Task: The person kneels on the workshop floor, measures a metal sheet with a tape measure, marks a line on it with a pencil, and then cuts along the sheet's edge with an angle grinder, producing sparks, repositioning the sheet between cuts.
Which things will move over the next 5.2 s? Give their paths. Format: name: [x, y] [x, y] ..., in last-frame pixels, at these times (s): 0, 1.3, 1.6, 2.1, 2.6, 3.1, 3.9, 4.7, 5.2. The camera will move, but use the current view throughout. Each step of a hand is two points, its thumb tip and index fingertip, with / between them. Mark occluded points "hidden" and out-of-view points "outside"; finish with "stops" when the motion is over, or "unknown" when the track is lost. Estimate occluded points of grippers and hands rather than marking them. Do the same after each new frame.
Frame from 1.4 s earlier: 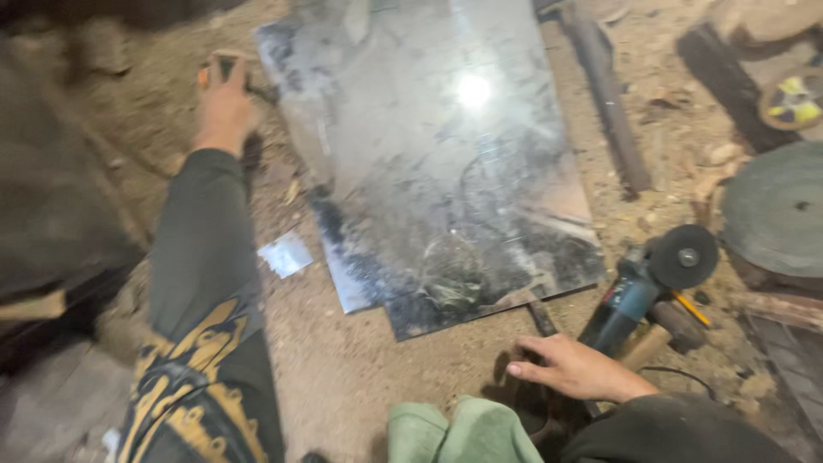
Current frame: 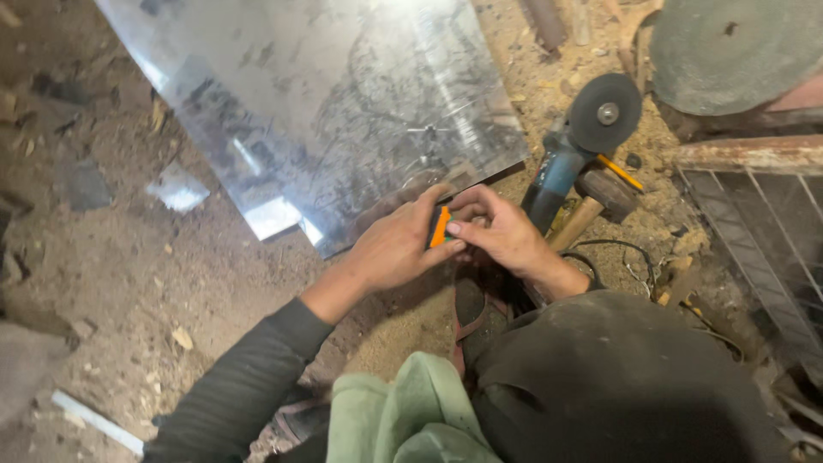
black and orange tape measure: [438, 226] [386, 180] [394, 179] [409, 175] [410, 182] [413, 184] [411, 194] [409, 205] [409, 208]
left hand: [458, 249]/[441, 186] [401, 173]/[390, 176] [424, 175]/[403, 182] [429, 164]/[408, 176] [430, 170]/[407, 182] [430, 170]/[410, 180] [433, 177]/[409, 184] stops
right hand: [454, 228]/[453, 213] [613, 152]/[611, 155] [597, 159]/[594, 165] [589, 162]/[589, 165] [573, 160]/[587, 163] [542, 169]/[581, 174] [556, 168]/[557, 161] [552, 175]/[557, 166] [547, 179]/[571, 171]

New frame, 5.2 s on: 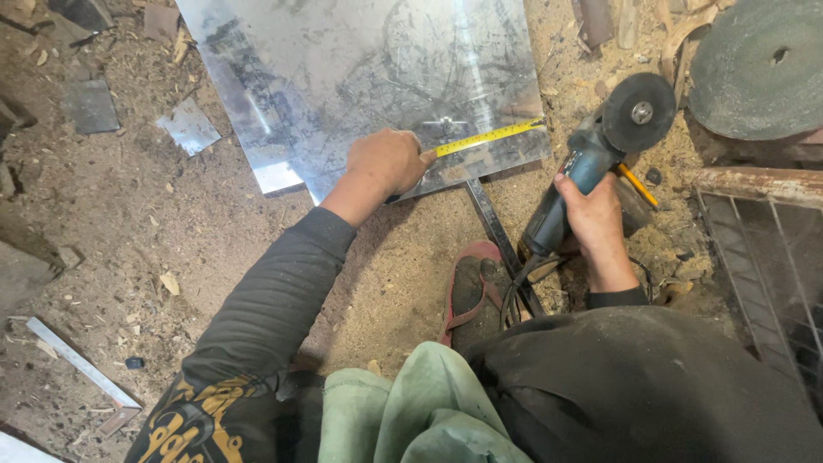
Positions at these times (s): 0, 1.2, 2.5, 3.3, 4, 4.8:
black and orange tape measure: [404, 180] [401, 180] [393, 175] [402, 195] outside outside
blue angle grinder: [593, 157] [590, 158] [578, 160] [585, 158] [576, 159] [573, 146]
left hand: [437, 155]/[410, 161] [439, 153]/[406, 162] [446, 145]/[423, 157] [441, 154]/[408, 170] outside outside
right hand: [560, 178]/[586, 175] [562, 166]/[564, 172] [554, 166]/[579, 176] [557, 167]/[579, 172] [550, 166]/[578, 181] [543, 165]/[576, 176]

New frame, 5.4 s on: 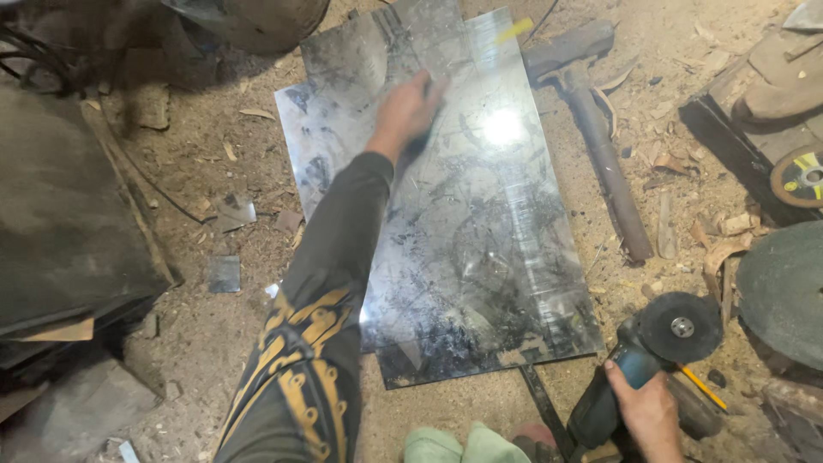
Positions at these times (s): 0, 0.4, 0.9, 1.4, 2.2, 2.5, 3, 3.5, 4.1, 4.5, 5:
black and orange tape measure: [418, 131] [322, 275] [202, 355] stops
blue angle grinder: [637, 364] [644, 374] [628, 437] outside [619, 439] [611, 435] [606, 435] [604, 430] [607, 424] [617, 415] [605, 420]
large shiny metal sheet: [444, 193] [444, 193] [444, 193] [443, 201] [463, 283] [464, 283] [465, 285] [464, 284] [465, 283] [468, 280] [465, 275]
left hand: [447, 83]/[429, 85] [347, 255]/[331, 242] [278, 314]/[268, 309] [334, 296]/[337, 290] [326, 300]/[327, 290] [329, 296]/[327, 285] [327, 303]/[325, 293] [330, 303]/[329, 298] [329, 302]/[328, 300] [331, 298]/[324, 288] [325, 298]/[327, 290]
right hand: [607, 362]/[649, 378] [630, 382]/[621, 373] outside/[595, 407] outside/[597, 454] [645, 452]/[623, 456] [632, 446]/[614, 449] [628, 448]/[611, 441] [630, 447]/[607, 441] [631, 439]/[620, 441] [641, 423]/[635, 429] [625, 429]/[608, 445]

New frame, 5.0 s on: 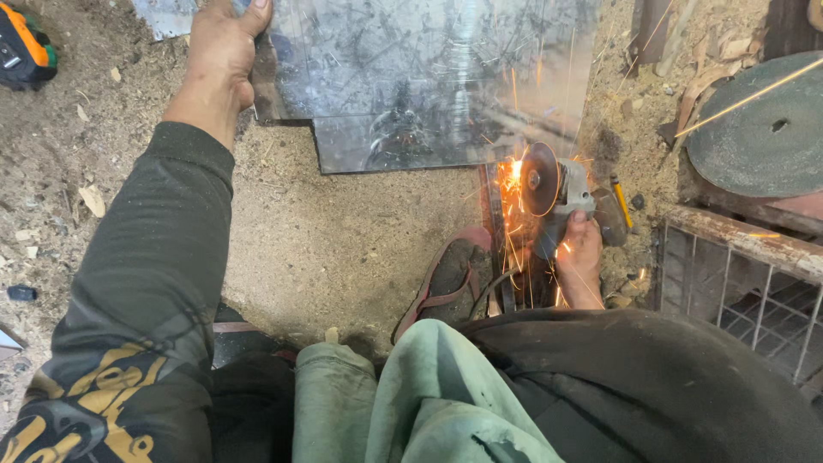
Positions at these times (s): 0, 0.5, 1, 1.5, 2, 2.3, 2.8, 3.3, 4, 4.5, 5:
blue angle grinder: [558, 206] [560, 200] [561, 190] [560, 189] [561, 187] [561, 187] [564, 184] [565, 180] stops
large shiny metal sheet: [427, 62] [424, 58] [429, 52] [427, 52] [428, 47] [425, 39] [424, 35] [423, 32] stops
left hand: outside outside outside outside outside/[268, 12] outside/[262, 4] outside/[267, 4] outside/[262, 3] outside/[272, 12] outside/[261, 4] outside/[264, 8]
right hand: [579, 211]/[549, 228] [581, 200]/[564, 221] [587, 197]/[561, 204] [585, 190]/[567, 212] [584, 187]/[554, 203] [581, 182]/[559, 210] [590, 180]/[564, 201] [589, 177]/[561, 198] [588, 172]/[571, 200] [591, 172]/[555, 194] [586, 167]/[560, 189]

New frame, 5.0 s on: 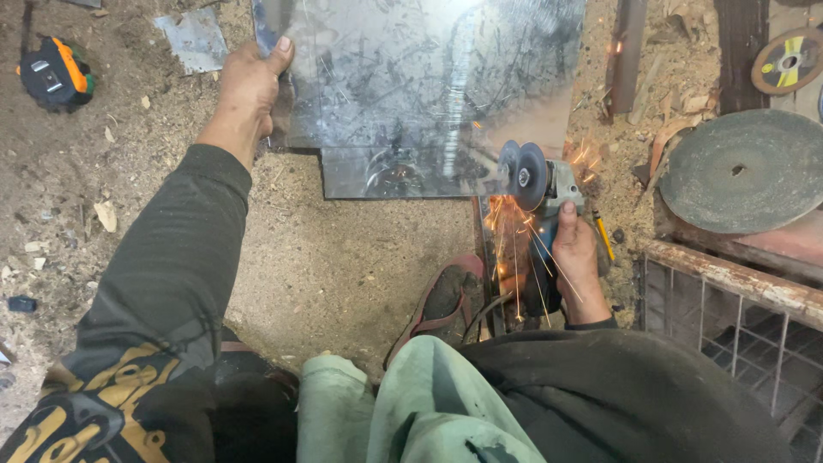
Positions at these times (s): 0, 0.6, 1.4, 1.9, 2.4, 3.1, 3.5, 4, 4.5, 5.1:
blue angle grinder: [545, 211] [546, 210] [603, 249] [623, 243] [578, 220] [479, 182] [467, 185] [463, 181] [463, 178] [462, 170]
large shiny metal sheet: [420, 77] [421, 78] [411, 49] outside outside outside [472, 15] [470, 11] [468, 3] outside
left hand: [290, 42]/[281, 54] [290, 36]/[277, 49] [258, 21]/[256, 66] outside unknown
right hand: [569, 203]/[546, 223] [568, 202]/[545, 219] [659, 267]/[619, 235] [687, 258]/[627, 225] [631, 223]/[580, 208] [505, 162]/[486, 178] [485, 168]/[484, 188] [476, 162]/[476, 180] [478, 156]/[479, 181] [478, 156]/[482, 155]

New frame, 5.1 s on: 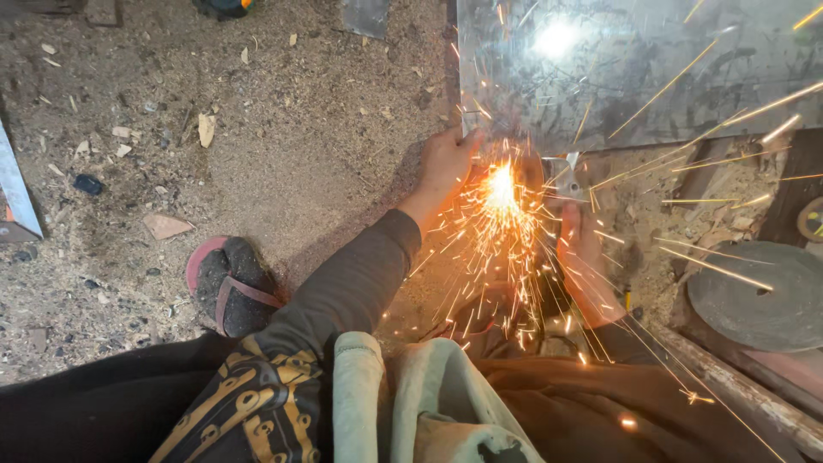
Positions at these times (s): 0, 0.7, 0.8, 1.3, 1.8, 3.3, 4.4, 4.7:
blue angle grinder: [545, 212] [544, 205] [546, 206] [546, 202] [546, 198] [546, 185] stops
large shiny metal sheet: [637, 67] [645, 46] [646, 46] [657, 31] [657, 28] [661, 19] [666, 15] [668, 16]
left hand: [480, 133]/[472, 146] [483, 130]/[472, 142] [484, 130]/[471, 148] [484, 129]/[468, 146] [481, 128]/[468, 147] [482, 130]/[474, 137] [479, 127]/[483, 135] [478, 126]/[484, 134]
right hand: [570, 207]/[565, 205] [571, 198]/[566, 191] [571, 198]/[566, 191] [573, 196]/[570, 182] [571, 181]/[560, 185] [574, 163]/[556, 177] [570, 154]/[552, 183] [570, 151]/[553, 180]

